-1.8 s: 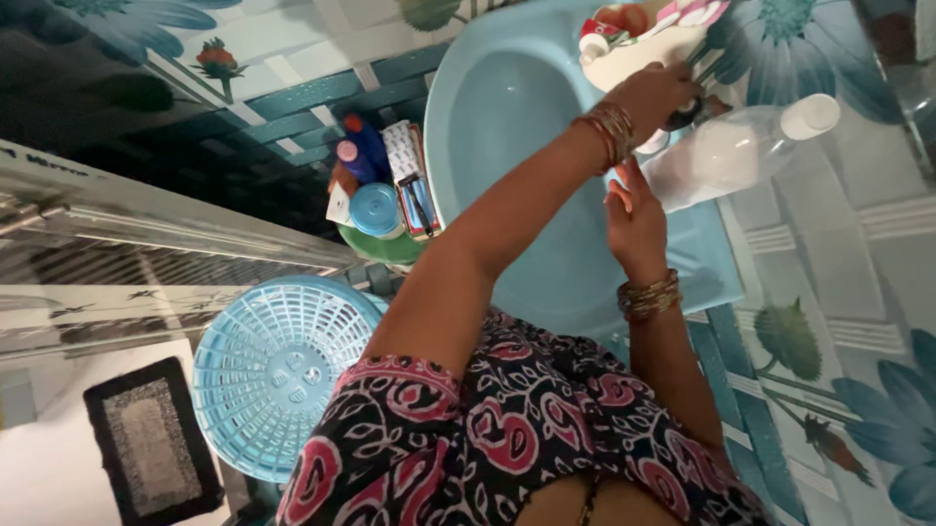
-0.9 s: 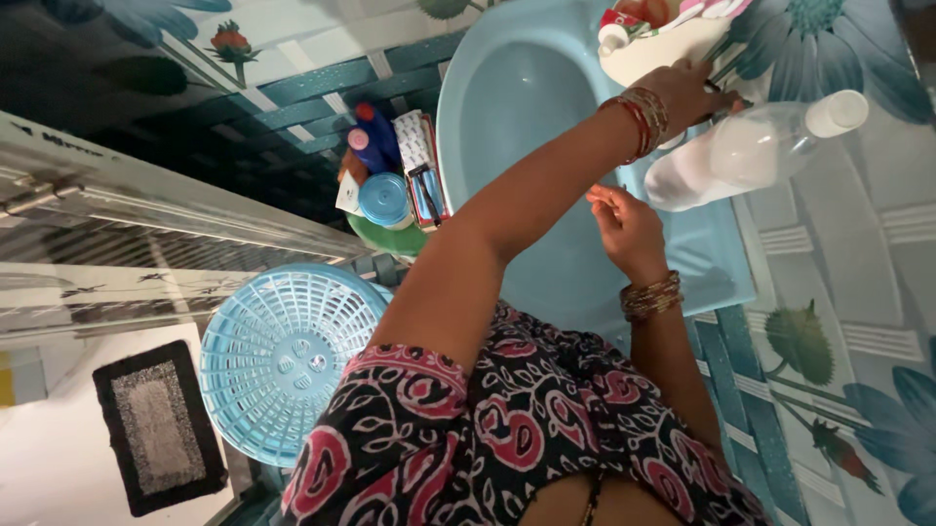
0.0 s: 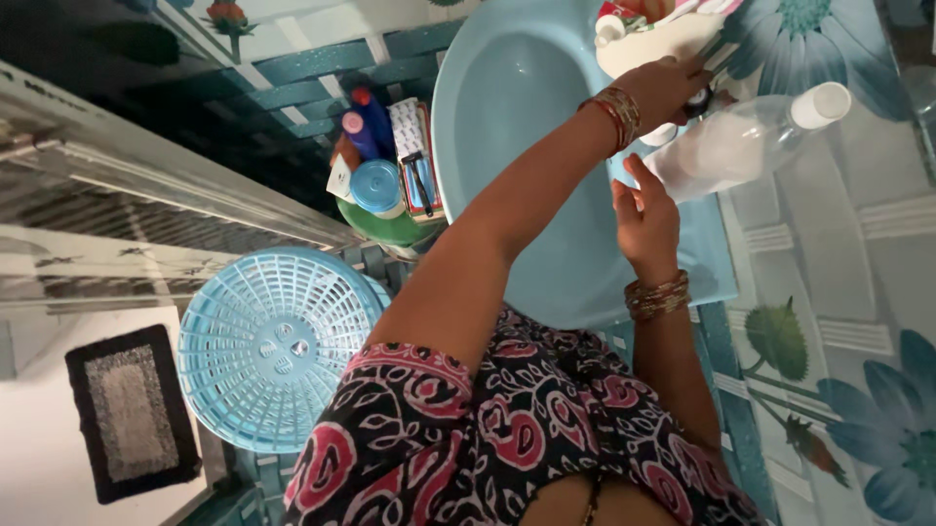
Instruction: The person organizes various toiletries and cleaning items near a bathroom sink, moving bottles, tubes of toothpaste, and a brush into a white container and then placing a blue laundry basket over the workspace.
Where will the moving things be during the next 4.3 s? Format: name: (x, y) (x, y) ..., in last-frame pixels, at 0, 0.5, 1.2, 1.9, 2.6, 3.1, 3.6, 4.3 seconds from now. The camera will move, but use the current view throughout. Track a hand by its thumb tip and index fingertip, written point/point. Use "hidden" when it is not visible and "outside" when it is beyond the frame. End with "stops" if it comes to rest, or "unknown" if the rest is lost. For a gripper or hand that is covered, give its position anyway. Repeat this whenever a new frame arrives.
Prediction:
white Dove tube: (339, 178) (339, 178) (339, 178) (339, 178) (339, 178) (385, 199) (361, 201) (365, 205)
black tap knob: (698, 99) (740, 121) stops
left hand: (678, 120)/(706, 75) (576, 194)/(589, 170) (455, 273)/(454, 250) (437, 279)/(418, 246) (432, 263)/(411, 236) (404, 264)/(389, 246) (403, 265)/(391, 248) (396, 263)/(382, 242)
right hand: (617, 186)/(634, 157) (573, 212)/(569, 205) (473, 251)/(464, 241) (474, 236)/(462, 229) (418, 219)/(413, 208) (419, 202)/(404, 189) (393, 198)/(383, 188) (390, 189)/(394, 188)

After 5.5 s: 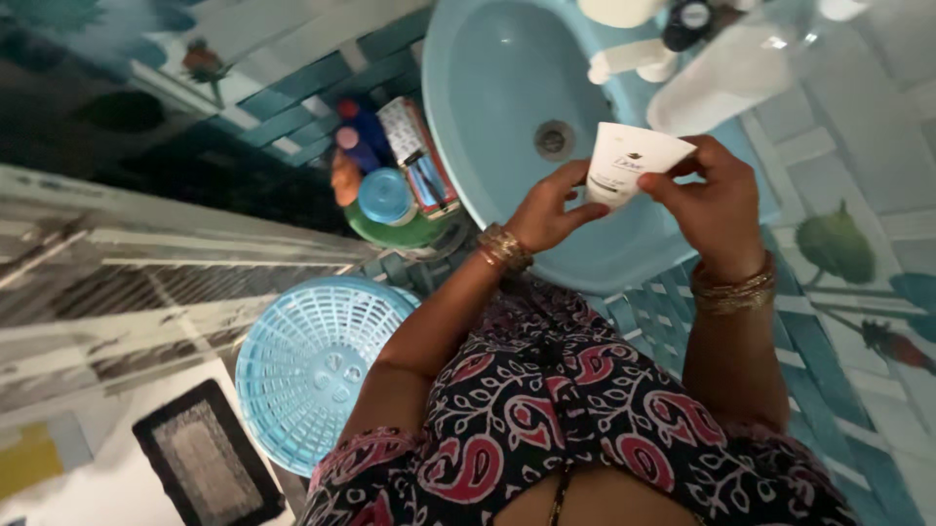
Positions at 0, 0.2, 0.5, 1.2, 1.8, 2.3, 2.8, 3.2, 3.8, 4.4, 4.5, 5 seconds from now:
white Dove tube: (629, 164) (740, 170) (778, 181) (797, 175) (831, 74) stops
white plastic holder with toothbrushes and toothpaste: (620, 10) (620, 10) (620, 10) (620, 10) (620, 10) (620, 10) (620, 10) (620, 10) outside outside outside (752, 80)
left hand: (605, 213)/(602, 163) (671, 204)/(679, 150) (687, 212)/(701, 175) (687, 211)/(698, 177) (672, 200)/(679, 166) (638, 158)/(642, 127) outside outside outside outside (635, 15)/outside (698, 157)/(693, 72)
right hand: (644, 178)/(662, 152) (740, 185)/(772, 171) (774, 201)/(804, 197) (776, 203)/(814, 188) (821, 226)/(862, 196) (693, 164)/(702, 148) (652, 60)/(657, 54) (641, 35)/(638, 34) (642, 26)/(636, 20) (645, 42)/outside (652, 53)/outside (696, 133)/(797, 59)

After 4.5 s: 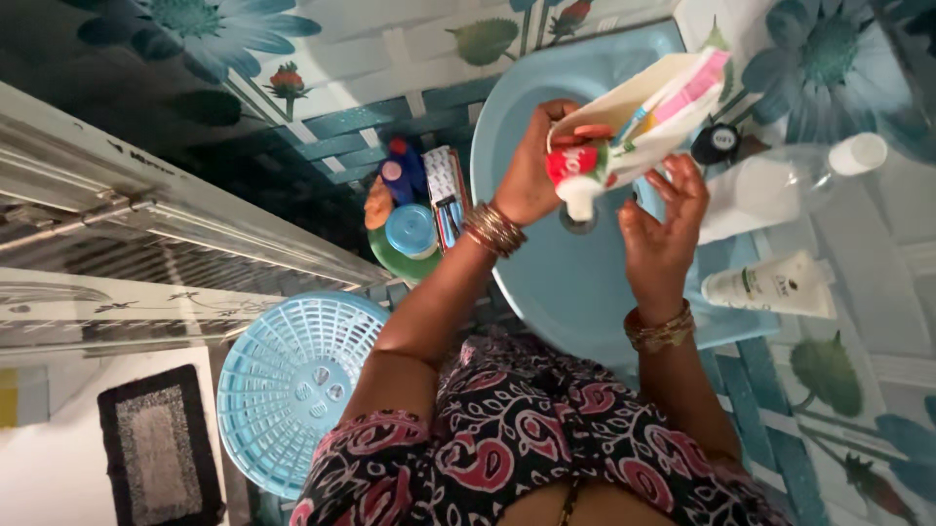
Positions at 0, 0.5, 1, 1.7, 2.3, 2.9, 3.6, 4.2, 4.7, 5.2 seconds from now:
white plastic holder with toothbrushes and toothpaste: (636, 124) (732, 260) (755, 322) (802, 375) (817, 387) (845, 394) outside outside outside outside
left hand: (609, 174)/(578, 112) (662, 315)/(655, 236) (666, 378)/(685, 251) (679, 402)/(726, 307) (681, 405)/(730, 293) (707, 407)/(749, 287) (799, 427)/(818, 292) outside outside outside
right hand: (623, 209)/(681, 161) (653, 296)/(765, 240) (706, 368)/(792, 289) (746, 445)/outside (734, 429)/outside (766, 424)/outside outside outside outside outside

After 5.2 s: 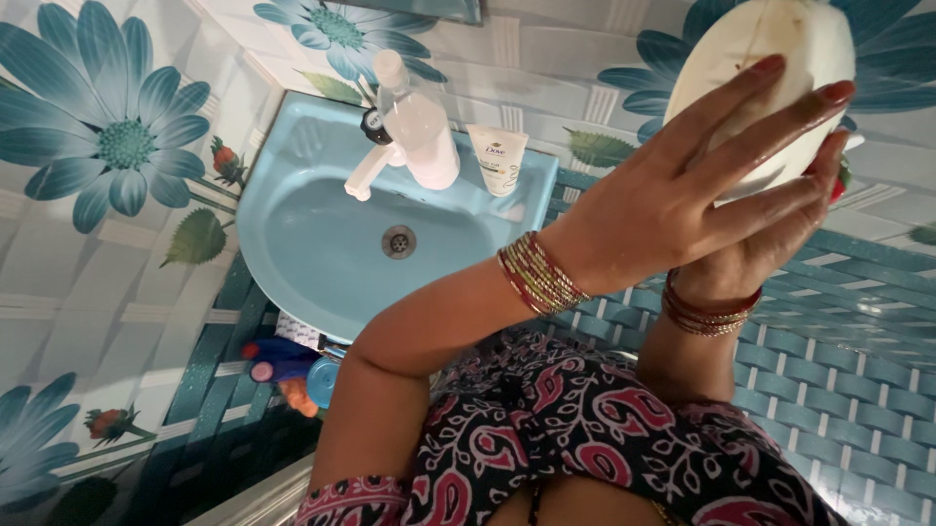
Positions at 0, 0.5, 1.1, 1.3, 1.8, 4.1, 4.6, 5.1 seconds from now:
white plastic holder with toothbrushes and toothpaste: (760, 91) (755, 97) (696, 131) (672, 118) (656, 56) hidden hidden hidden
left hand: (792, 192)/(840, 175) (773, 212)/(823, 172) (640, 196)/(609, 102) (617, 192)/(592, 105) (594, 142)/(569, 56) unknown
right hand: (846, 150)/(792, 99) (853, 153)/(799, 95) (765, 156)/(810, 120) (768, 158)/(833, 94) (607, 164)/(702, 99) unknown

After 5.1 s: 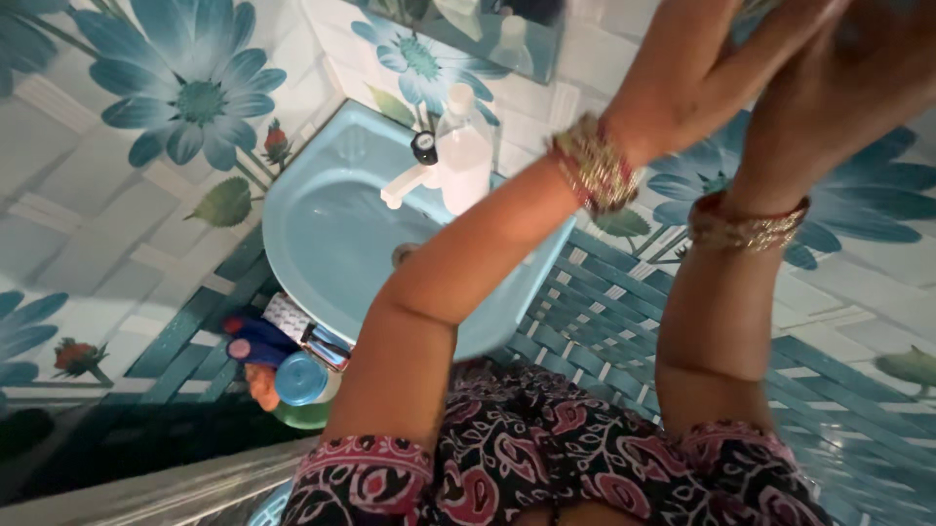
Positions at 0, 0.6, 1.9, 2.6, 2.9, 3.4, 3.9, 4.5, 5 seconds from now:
white Dove tube: (523, 209) (523, 209) (523, 209) (523, 209) (523, 209) (523, 209) (523, 209) (523, 209) (572, 263)
clear plastic bottle with white cap: (464, 152) (464, 152) (464, 152) (453, 278) (416, 188) (442, 118) (443, 108) (371, 140) (371, 140)
right hand: outside (527, 251)/(532, 241) (519, 263)/(571, 224) (466, 258)/(459, 232) (436, 153)/(431, 128) (457, 83)/(450, 54) (468, 90)/(467, 67) (551, 195)/(569, 159) (576, 234)/(582, 236)

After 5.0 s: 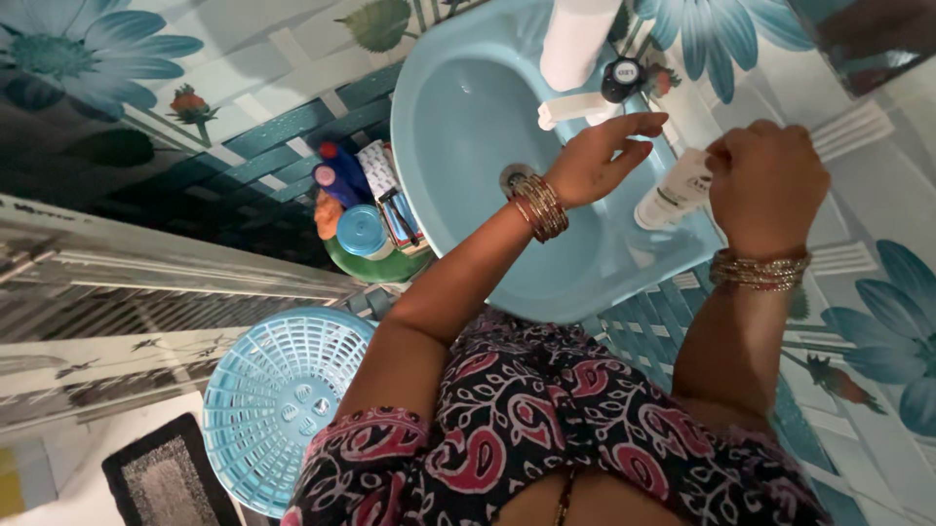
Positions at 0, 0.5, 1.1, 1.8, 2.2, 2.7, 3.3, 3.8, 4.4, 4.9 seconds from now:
white Dove tube: (677, 191) (645, 138) (652, 135) (800, 92) stops
black razor: (399, 216) (399, 216) (399, 216) (399, 216) (399, 216) (399, 216) (399, 216) (399, 216) (541, 157) (471, 222)
left hand: (645, 149)/(660, 115) (628, 152)/(634, 113) (625, 157)/(622, 111) (606, 257)/(610, 224) (588, 275)/(580, 244) (562, 301)/(545, 281) (538, 288)/(516, 271) (535, 266)/(498, 247) (542, 248)/(519, 236) (515, 244)/(513, 244)
right hand: (715, 163)/(722, 166) (674, 115)/(668, 108) (689, 126)/(682, 111) (622, 231)/(617, 222) (590, 266)/(580, 255) (583, 266)/(567, 260) (552, 258)/(541, 245) (560, 222)/(558, 203) (558, 197)/(551, 186) (519, 254)/(506, 246)

